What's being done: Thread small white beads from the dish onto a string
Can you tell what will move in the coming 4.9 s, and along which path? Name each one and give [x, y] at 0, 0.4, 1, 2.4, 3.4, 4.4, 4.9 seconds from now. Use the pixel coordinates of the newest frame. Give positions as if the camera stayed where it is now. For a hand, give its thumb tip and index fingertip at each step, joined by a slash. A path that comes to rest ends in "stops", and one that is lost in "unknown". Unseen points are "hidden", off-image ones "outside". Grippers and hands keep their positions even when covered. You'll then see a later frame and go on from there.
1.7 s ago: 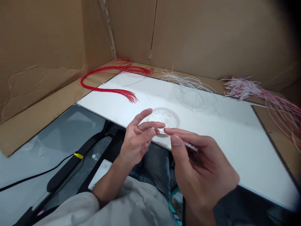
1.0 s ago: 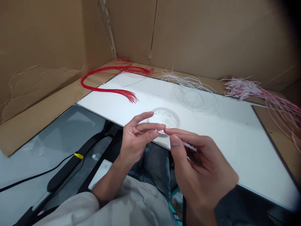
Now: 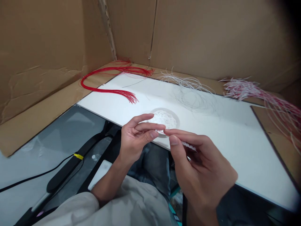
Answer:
thin string with white beads: [185, 144] [182, 143] [181, 141] [180, 140] [173, 137] [174, 137] [178, 140]
left hand: [158, 132]/[153, 116] [157, 133]/[153, 119] [163, 138]/[160, 126] [164, 138]/[161, 126] [162, 138]/[160, 125] [163, 135]/[155, 117] [159, 134]/[149, 117]
right hand: [172, 137]/[170, 139] [169, 136]/[167, 140] [168, 136]/[166, 138] [168, 136]/[167, 139] [180, 134]/[166, 139] [181, 134]/[180, 127] [166, 137]/[163, 140]

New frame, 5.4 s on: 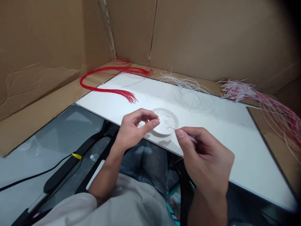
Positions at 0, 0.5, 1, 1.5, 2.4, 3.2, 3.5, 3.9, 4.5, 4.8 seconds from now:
thin string with white beads: [191, 138] [209, 134] [190, 132] [187, 137] [183, 138] [183, 137] [183, 137] [180, 138] [179, 140] [179, 143]
left hand: [161, 121]/[158, 118] [167, 124]/[168, 126] [170, 125]/[172, 125] [172, 133]/[173, 130] [169, 132]/[170, 133] [169, 133]/[170, 134] [168, 133]/[169, 134] [171, 135]/[169, 133] [171, 142]/[168, 142] [171, 150]/[168, 149]
right hand: [177, 131]/[175, 136] [195, 124]/[192, 129] [178, 125]/[175, 128] [174, 131]/[173, 135] [172, 134]/[172, 139] [174, 134]/[171, 138] [173, 133]/[171, 137] [170, 133]/[170, 134] [183, 129]/[185, 124] [181, 132]/[182, 127]

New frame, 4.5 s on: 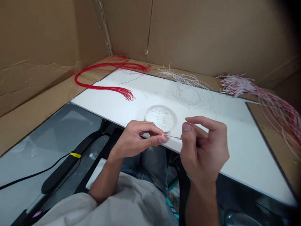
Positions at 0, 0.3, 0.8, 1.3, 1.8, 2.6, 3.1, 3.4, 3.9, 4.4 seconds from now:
thin string with white beads: [178, 138] [178, 141] [172, 142] [171, 135] [172, 131] [181, 136] [178, 136] stops
left hand: [170, 140]/[166, 141] [170, 149]/[167, 147] [172, 151]/[169, 149] [173, 140]/[171, 140] [176, 138]/[172, 135] [161, 127]/[159, 126] [163, 127]/[159, 127] [167, 132]/[160, 130] [164, 130]/[161, 130] [164, 130]/[162, 129]
right hand: [182, 127]/[184, 122] [180, 130]/[181, 125] [175, 132]/[172, 127] [176, 122]/[173, 121] [181, 114]/[173, 119] [171, 129]/[169, 140] [168, 130]/[164, 141] stops

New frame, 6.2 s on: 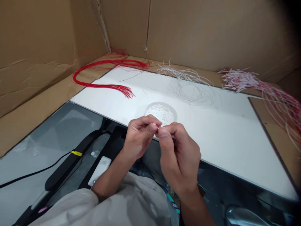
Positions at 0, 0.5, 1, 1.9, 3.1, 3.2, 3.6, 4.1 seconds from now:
thin string with white beads: [161, 127] [163, 127] [162, 128] [162, 128] [169, 131] [168, 132] [168, 124] [162, 135]
left hand: [159, 125]/[161, 127] [161, 124]/[163, 126] [162, 125]/[163, 128] [162, 125]/[163, 127] [164, 130]/[167, 128] [169, 133]/[172, 131] [161, 130]/[161, 126] [156, 130]/[159, 126]
right hand: [161, 130]/[158, 139] [164, 128]/[158, 139] [164, 126]/[159, 144] [166, 124]/[160, 143] [178, 124]/[178, 120] [177, 125]/[176, 121] [170, 125]/[165, 128] [167, 131]/[164, 145]

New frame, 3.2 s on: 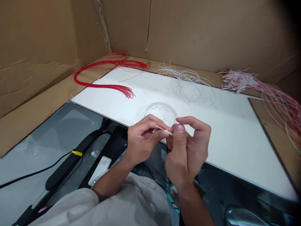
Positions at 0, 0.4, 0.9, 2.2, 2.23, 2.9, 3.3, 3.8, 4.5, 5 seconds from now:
thin string with white beads: [168, 132] [169, 124] [163, 135] [162, 138] [162, 138] [162, 138] [162, 134] [161, 133] [164, 131] [163, 134]
left hand: [169, 133]/[172, 131] [161, 130]/[162, 126] [157, 130]/[160, 126] [162, 134]/[167, 129] [162, 134]/[168, 129] [164, 135]/[167, 130] [164, 134]/[164, 132] [162, 130]/[164, 130] [163, 130]/[166, 130] [164, 131]/[165, 130]
right hand: [178, 125]/[177, 121] [170, 125]/[166, 128] [168, 131]/[165, 145] [167, 133]/[165, 147] [167, 133]/[165, 147] [166, 133]/[163, 147] [167, 131]/[164, 143] [166, 131]/[162, 141] [166, 132]/[164, 139] [165, 133]/[163, 141]

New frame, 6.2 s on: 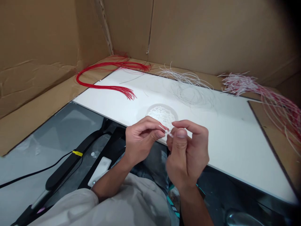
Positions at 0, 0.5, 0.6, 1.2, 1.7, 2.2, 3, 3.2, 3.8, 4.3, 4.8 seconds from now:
thin string with white beads: [169, 132] [163, 130] [162, 128] [161, 127] [158, 126] [159, 127] [159, 127] [158, 126] [159, 127] [165, 130] [159, 136]
left hand: [166, 133]/[168, 133] [160, 122]/[161, 125] [160, 123]/[160, 125] [157, 121]/[158, 125] [155, 119]/[154, 124] [153, 118]/[154, 122] [154, 117]/[154, 123] [154, 117]/[154, 123] [155, 118]/[155, 123] [155, 128]/[159, 129] [150, 134]/[152, 136]
right hand: [175, 131]/[173, 124] [168, 129]/[163, 124] [164, 128]/[162, 124] [157, 128]/[157, 131] [154, 127]/[155, 130] [156, 129]/[155, 130] [159, 130]/[157, 128] [158, 129]/[155, 134] [160, 129]/[158, 132] [169, 131]/[166, 142] [163, 137]/[162, 148]

